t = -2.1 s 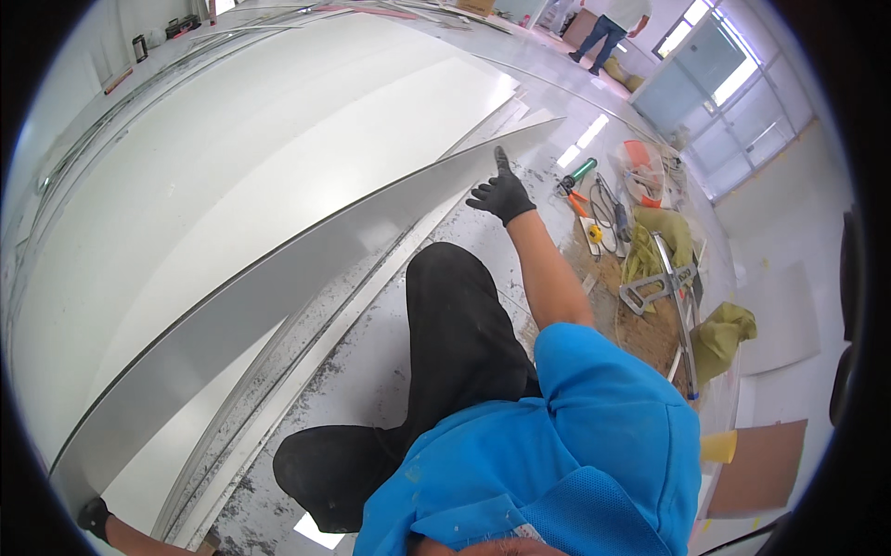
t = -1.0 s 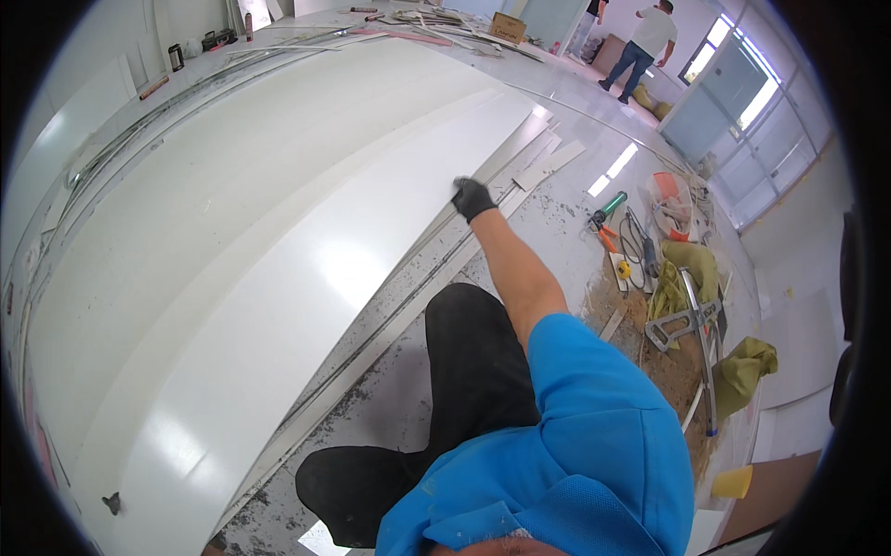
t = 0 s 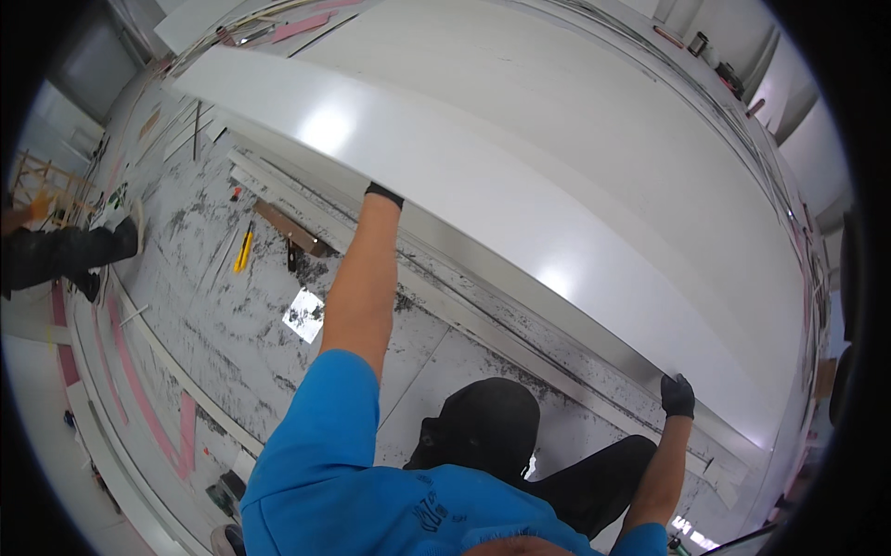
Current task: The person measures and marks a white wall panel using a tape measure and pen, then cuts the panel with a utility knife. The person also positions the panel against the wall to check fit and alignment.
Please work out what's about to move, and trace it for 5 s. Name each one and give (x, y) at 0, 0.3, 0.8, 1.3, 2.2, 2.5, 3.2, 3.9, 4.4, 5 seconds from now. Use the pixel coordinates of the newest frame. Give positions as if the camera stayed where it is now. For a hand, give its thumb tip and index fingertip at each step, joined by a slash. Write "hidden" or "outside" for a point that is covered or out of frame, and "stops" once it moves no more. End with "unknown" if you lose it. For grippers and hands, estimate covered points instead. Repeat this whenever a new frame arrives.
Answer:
long narrow white wall panel: (466, 197) (522, 213) stops
left hand: (386, 160)/(397, 162) (384, 246)/(393, 250) (546, 410)/(558, 391) (551, 473)/(556, 453) (506, 555)/(492, 539) outside (220, 508)/(270, 500) (109, 383)/(123, 382) (79, 264)/(87, 269) (149, 124)/(150, 129)
right hand: (669, 384)/(666, 383) (666, 380)/(666, 385) (639, 352)/(655, 345) (627, 344)/(640, 347) outside/(620, 551) (667, 501)/(666, 492) (498, 236)/(504, 237) (244, 202)/(257, 211) (160, 172)/(173, 177) (127, 296)/(128, 303)

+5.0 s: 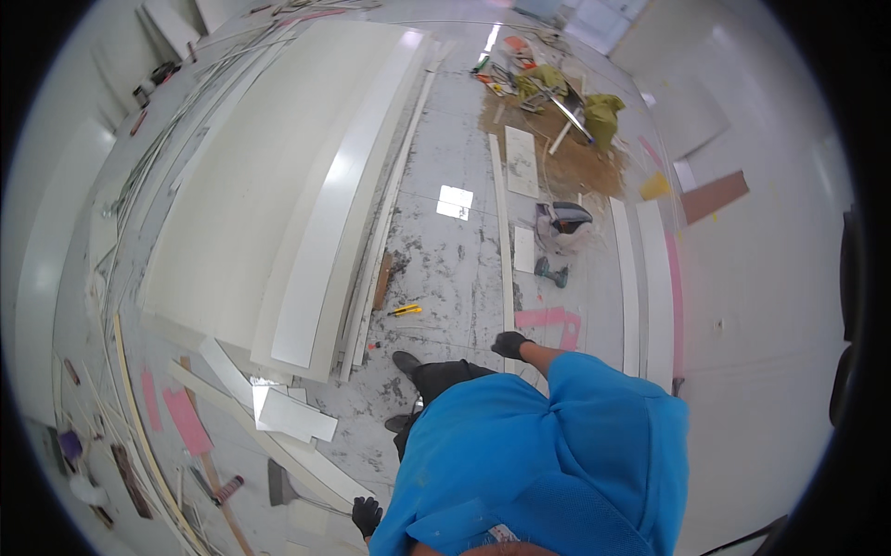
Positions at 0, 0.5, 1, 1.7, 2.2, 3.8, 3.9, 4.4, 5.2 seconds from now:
yellow tape measure: hidden (493, 87) (493, 87) (493, 87) (493, 87) (514, 54) (507, 49) (471, 68) (375, 130)
left hand: (364, 495)/(367, 494) (340, 442)/(348, 446) (367, 332)/(370, 336) (392, 101)/(391, 106) (440, 70)/(436, 76) (469, 57)/(466, 64) (466, 60)/(464, 66) (510, 126)/(515, 134) (523, 172)/(523, 173)
right hand: (492, 350)/(496, 351) (484, 346)/(486, 347) (494, 217)/(496, 219) (525, 214)/(525, 221) (537, 96)/(535, 101) (516, 67)/(513, 69) (504, 61)/(501, 62) (442, 53)/(433, 56) (370, 143)/(366, 145)

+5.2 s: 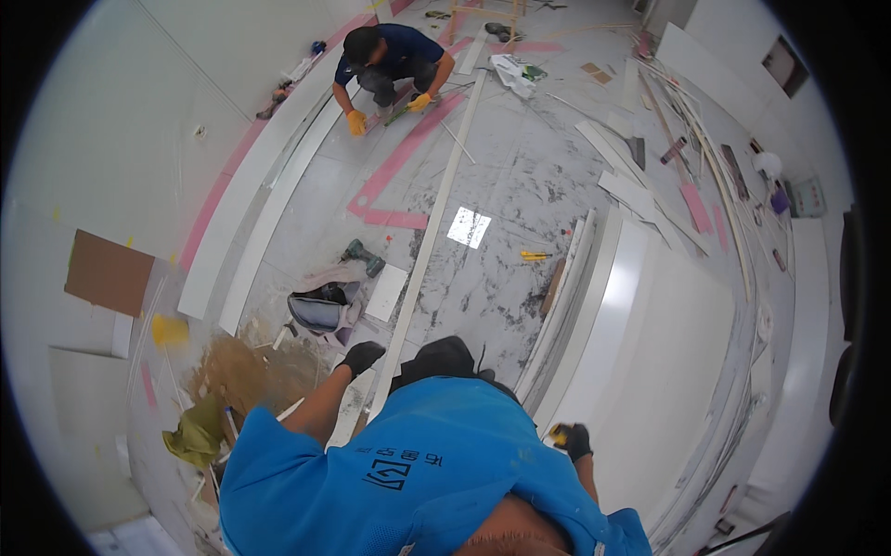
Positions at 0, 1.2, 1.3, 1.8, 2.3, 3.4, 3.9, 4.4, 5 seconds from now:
yellow tape measure: (560, 436) (600, 155) (598, 134) (591, 112) (565, 54) outside outside outside outside
left hand: (382, 358)/(379, 359) (453, 141)/(454, 150) (462, 129)/(463, 137) (456, 69)/(455, 74) (449, 67)/(450, 72) outside outside outside outside
right hand: (560, 426)/(561, 426) (598, 161)/(600, 165) (597, 141)/(599, 146) (588, 117)/(589, 122) (567, 61)/(569, 65) outside outside outside outside

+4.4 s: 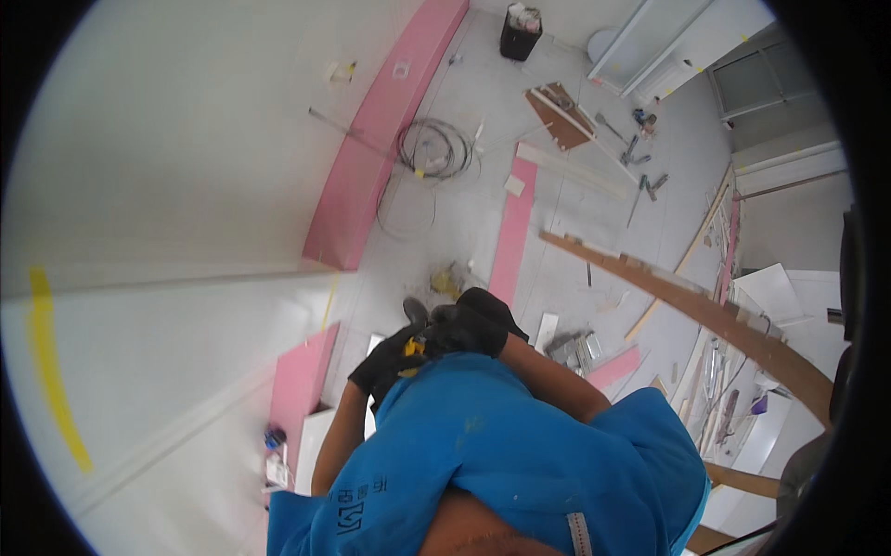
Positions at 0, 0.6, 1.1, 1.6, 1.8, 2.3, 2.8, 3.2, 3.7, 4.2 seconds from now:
yellow tape measure: (412, 354) (430, 284) (472, 259) (449, 354) (428, 338) (388, 297) (384, 237) (375, 237) (374, 227) (364, 264)
left hand: (425, 361)/(422, 329) (427, 289)/(432, 294) (468, 246)/(476, 256) (438, 335)/(448, 342) (419, 323)/(426, 330) (384, 285)/(389, 289) (383, 226)/(387, 233) (374, 230)/(375, 237) (375, 214)/(375, 221) (356, 271)/(359, 276)
right hand: (428, 335)/(433, 334) (472, 114)/(471, 120) (466, 177)/(465, 185) (445, 191)/(449, 196) (450, 168)/(453, 172) (410, 142)/(404, 138) (409, 145)/(407, 144) (410, 122)/(412, 126) (402, 136)/(403, 139) (422, 94)/(420, 99)

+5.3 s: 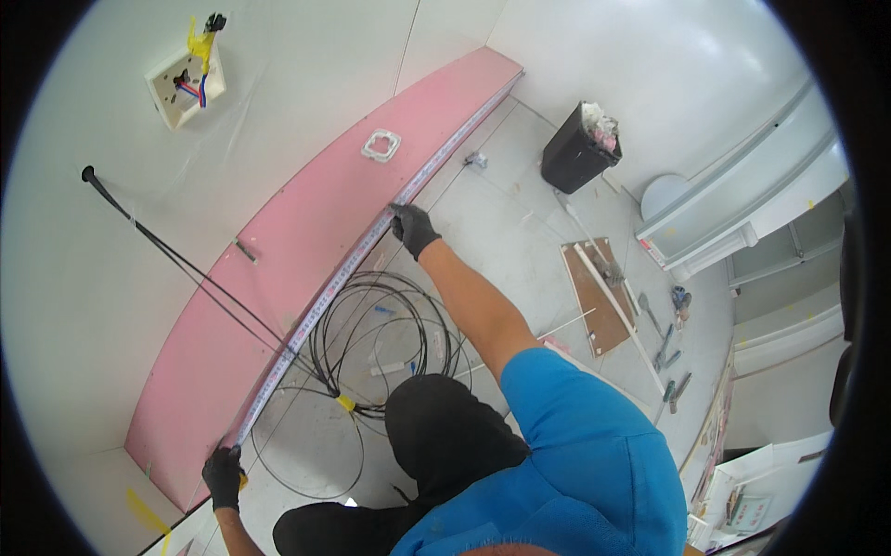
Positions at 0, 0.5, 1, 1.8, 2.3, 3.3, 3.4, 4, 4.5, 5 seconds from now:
yellow tape measure: (241, 478) (242, 476) (244, 474) (248, 468) (254, 419) (205, 535) (207, 531) (214, 515) (206, 510) (207, 505)
left hand: (234, 452)/(234, 461) (237, 446)/(236, 458) (236, 443)/(235, 454) (239, 439)/(236, 451) (246, 426)/(241, 438) (201, 523)/(199, 508) (204, 523)/(200, 506) (205, 512)/(201, 504) (195, 506)/(199, 517) (197, 504)/(201, 518)
right hand: (390, 208)/(389, 210) (384, 201)/(385, 204) (378, 213)/(379, 211) (372, 227)/(373, 229) (396, 216)/(393, 208) (382, 229)/(382, 217) (378, 226)/(377, 212) (406, 197)/(411, 197) (399, 194)/(406, 198) (395, 197)/(403, 195)

